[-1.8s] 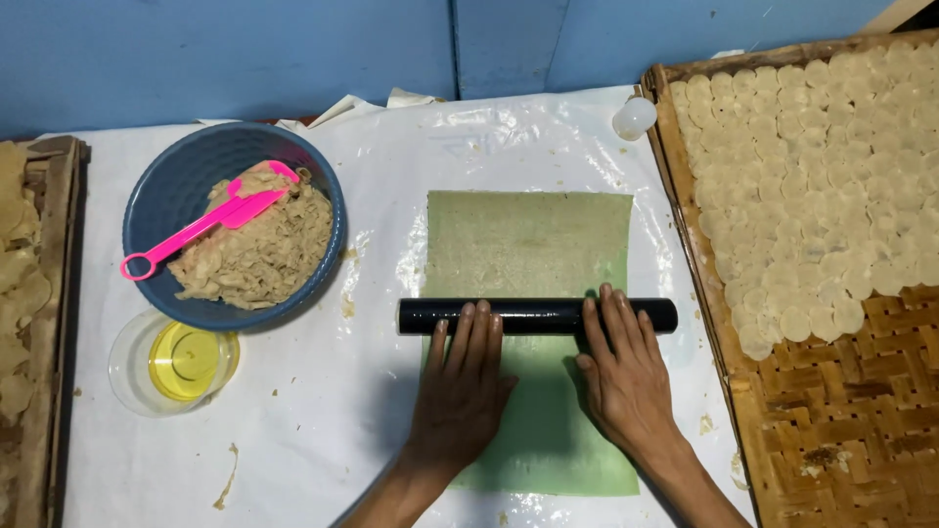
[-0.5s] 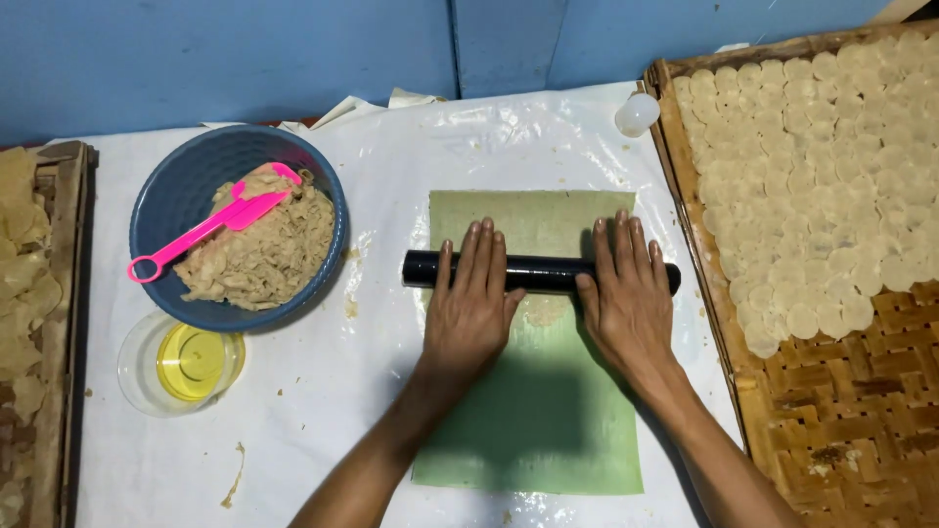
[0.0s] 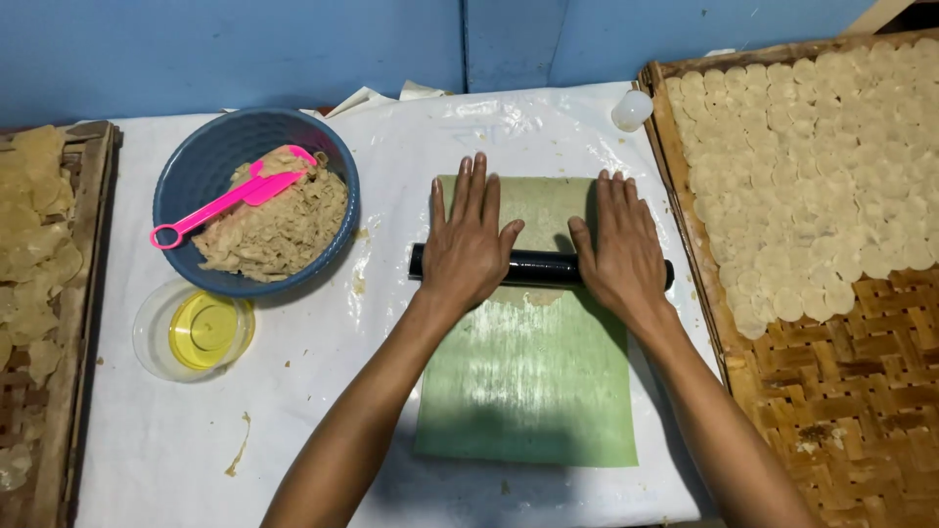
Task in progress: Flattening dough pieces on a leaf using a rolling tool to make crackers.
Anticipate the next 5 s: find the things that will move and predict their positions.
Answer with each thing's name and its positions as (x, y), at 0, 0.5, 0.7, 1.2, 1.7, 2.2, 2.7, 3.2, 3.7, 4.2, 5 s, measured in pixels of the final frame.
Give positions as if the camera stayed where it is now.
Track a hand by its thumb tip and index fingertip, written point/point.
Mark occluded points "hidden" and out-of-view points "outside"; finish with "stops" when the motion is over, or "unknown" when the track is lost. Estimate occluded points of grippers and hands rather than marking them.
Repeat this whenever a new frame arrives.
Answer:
black rolling pin: (541, 268) (533, 336) (533, 343) (531, 310) (553, 308) (558, 320) (542, 330) (545, 342) (533, 342) (552, 341) (564, 336)
small pinch of dough: hidden hidden hidden hidden hidden hidden hidden (315, 212) (562, 261) (621, 256) (630, 249)
left hand: (523, 221)/(495, 179) (502, 380)/(491, 324) (501, 389)/(492, 336) (502, 315)/(488, 256) (537, 306)/(494, 247) (529, 331)/(503, 282) (507, 403)/(496, 377) (502, 393)/(488, 373) (518, 388)/(490, 329) (538, 368)/(535, 328) (566, 354)/(570, 314)
right hand: (571, 222)/(603, 176) (574, 353)/(606, 291) (561, 319)/(558, 299) (509, 321)/(507, 291) (302, 265)/(307, 255) (297, 233)/(289, 211) (300, 240)/(291, 242) (298, 217)/(311, 207) (568, 268)/(572, 231) (625, 259)/(639, 246) (639, 257)/(638, 246)

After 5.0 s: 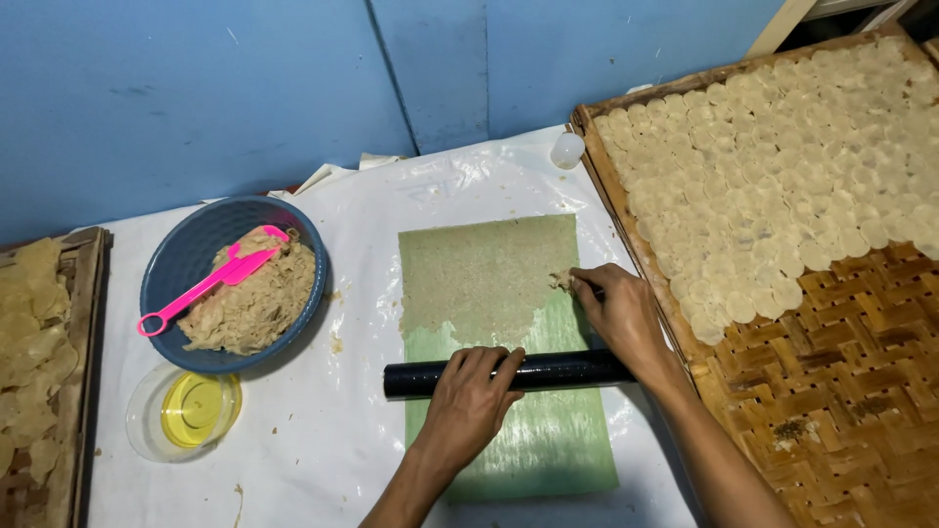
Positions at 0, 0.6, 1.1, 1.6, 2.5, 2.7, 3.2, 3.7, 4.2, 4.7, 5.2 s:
black rolling pin: (516, 373) (512, 277) (512, 275) (514, 255) (517, 271) (514, 271) (508, 307) (500, 262) (499, 278) (509, 278) (515, 292)
left hand: (521, 390)/(518, 350) (516, 293)/(518, 257) (531, 285)/(513, 238) (509, 245)/(517, 242) (559, 287)/(560, 289) (557, 274)/(543, 270) (521, 319)/(521, 286) (516, 240)/(490, 203) (524, 286)/(492, 241) (502, 297)/(511, 260) (538, 298)/(514, 245)
right hand: (577, 286)/(576, 276) (586, 253)/(576, 247) (562, 257)/(562, 221) (553, 218)/(565, 182) (559, 237)/(573, 198) (557, 239)/(571, 198) (583, 316)/(593, 268) (545, 226)/(557, 185) (557, 265)/(558, 221) (593, 223)/(591, 189) (572, 265)/(583, 223)

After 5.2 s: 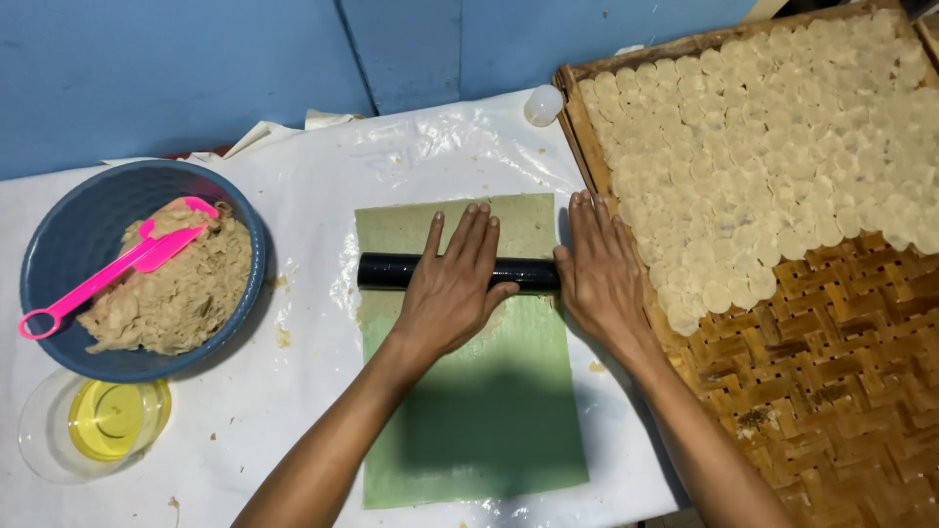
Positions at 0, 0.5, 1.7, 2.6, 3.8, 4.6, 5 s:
black rolling pin: (494, 274) (490, 339) (490, 325) (500, 329) (492, 322) (464, 292) (484, 316)
left hand: (520, 283)/(497, 222) (493, 381)/(488, 345) (492, 363)/(464, 325) (486, 386)/(454, 338) (476, 385)/(446, 337) (431, 323)/(422, 281) (491, 333)/(457, 277)
right hand: (558, 248)/(573, 201) (570, 394)/(590, 338) (520, 301)/(514, 254) (461, 297)/(469, 242) (471, 276)/(470, 234) (480, 225)/(484, 174) (505, 278)/(504, 235)

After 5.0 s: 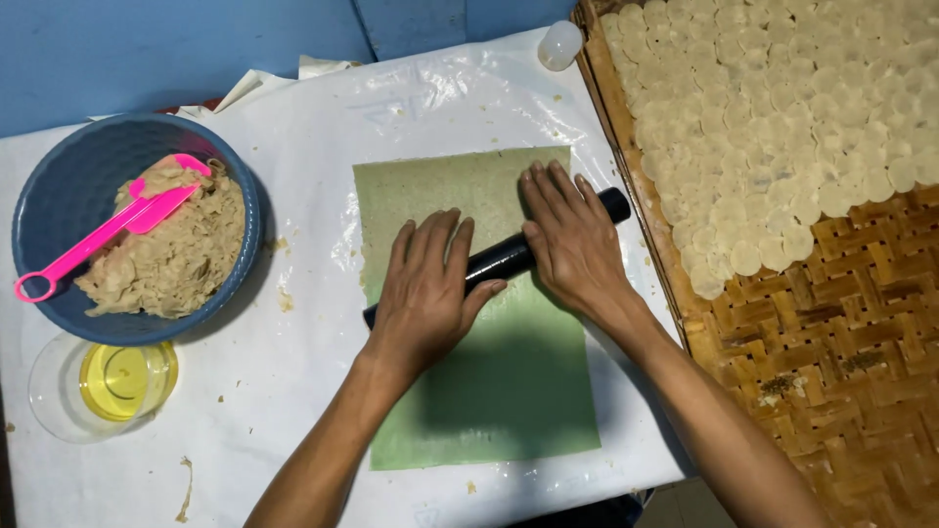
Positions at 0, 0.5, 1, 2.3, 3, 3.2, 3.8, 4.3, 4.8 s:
black rolling pin: (499, 261) (509, 284) (496, 298) (423, 343) (430, 345) (429, 347) (431, 349) (424, 349) (423, 356)
thin scrap of dough: hidden hidden hidden (591, 239) (586, 218) (591, 217) (595, 192) (583, 236) (524, 253)
left hand: (507, 278)/(470, 220) (508, 297)/(504, 255) (517, 319)/(482, 258) (425, 364)/(433, 338) (431, 364)/(440, 340) (431, 364)/(438, 342) (431, 366)/(439, 341) (427, 366)/(434, 343) (425, 372)/(433, 352)
right hand: (521, 221)/(519, 174) (632, 216)/(593, 172) (518, 229)/(522, 176) (627, 321)/(613, 277) (609, 283)/(596, 232) (619, 270)/(607, 220) (602, 233)/(593, 181) (568, 240)/(569, 237) (534, 258)/(532, 247)

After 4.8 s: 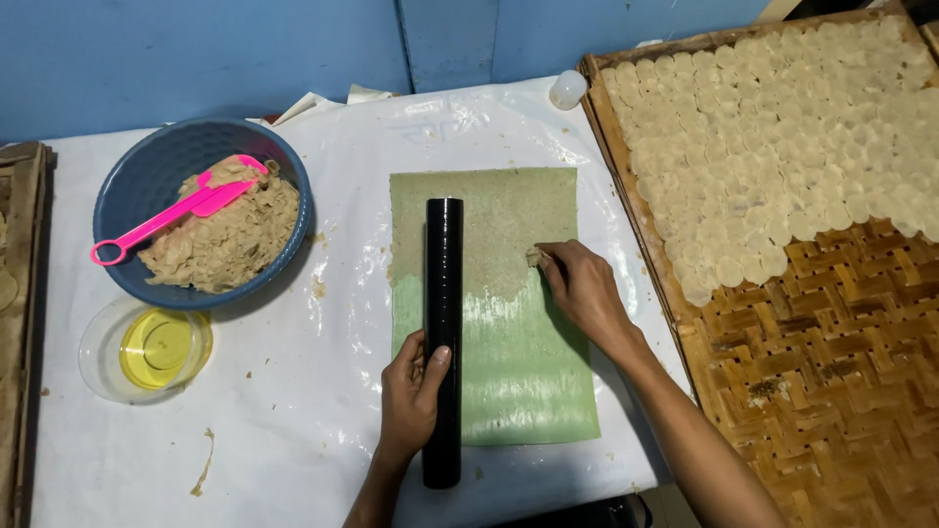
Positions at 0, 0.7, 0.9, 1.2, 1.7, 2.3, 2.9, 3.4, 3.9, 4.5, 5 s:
black rolling pin: (443, 340) (490, 278) (480, 261) (494, 255) (492, 227) (492, 214) (495, 270) (503, 329) (500, 315) (497, 270) (510, 351)
left hand: (445, 354)/(452, 338) (478, 328)/(462, 293) (474, 282)/(470, 241) (492, 271)/(506, 231) (515, 214)/(488, 177) (504, 174)/(475, 132) (512, 300)/(489, 246) (526, 389)/(508, 339) (513, 326)/(513, 288) (518, 246)/(492, 200) (522, 404)/(514, 356)
right hand: (543, 262)/(541, 254) (555, 263)/(549, 255) (597, 255)/(590, 246) (570, 207)/(582, 182) (541, 163)/(553, 124) (553, 134)/(579, 95) (557, 257)/(574, 216) (598, 387)/(588, 333) (570, 305)/(573, 278) (548, 235)/(556, 195) (573, 396)/(579, 344)

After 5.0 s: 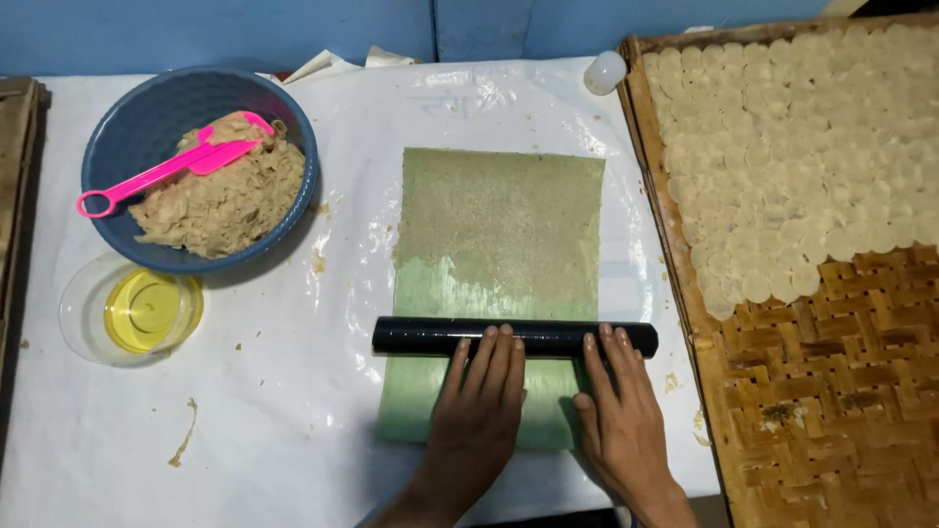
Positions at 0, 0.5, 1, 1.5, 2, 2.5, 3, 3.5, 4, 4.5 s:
black rolling pin: (515, 339) (496, 359) (381, 240) (466, 274) (502, 255) (499, 176) (507, 256) (511, 252) (509, 163) (517, 141)
left hand: (522, 395)/(520, 344) (459, 382)/(487, 338) (388, 256)/(365, 220) (461, 297)/(452, 253) (497, 272)/(488, 223) (508, 116)/(469, 76) (516, 317)/(492, 252) (525, 294)/(499, 233) (534, 95)/(496, 62) (509, 133)/(497, 112)
right hand: (576, 393)/(588, 339) (545, 453)/(539, 431) (597, 429)/(587, 406) (599, 421)/(600, 383) (555, 265)/(575, 206) (548, 93)/(566, 55) (562, 294)/(581, 234) (554, 294)/(578, 233) (566, 82)/(582, 58) (615, 8)/(597, 37)

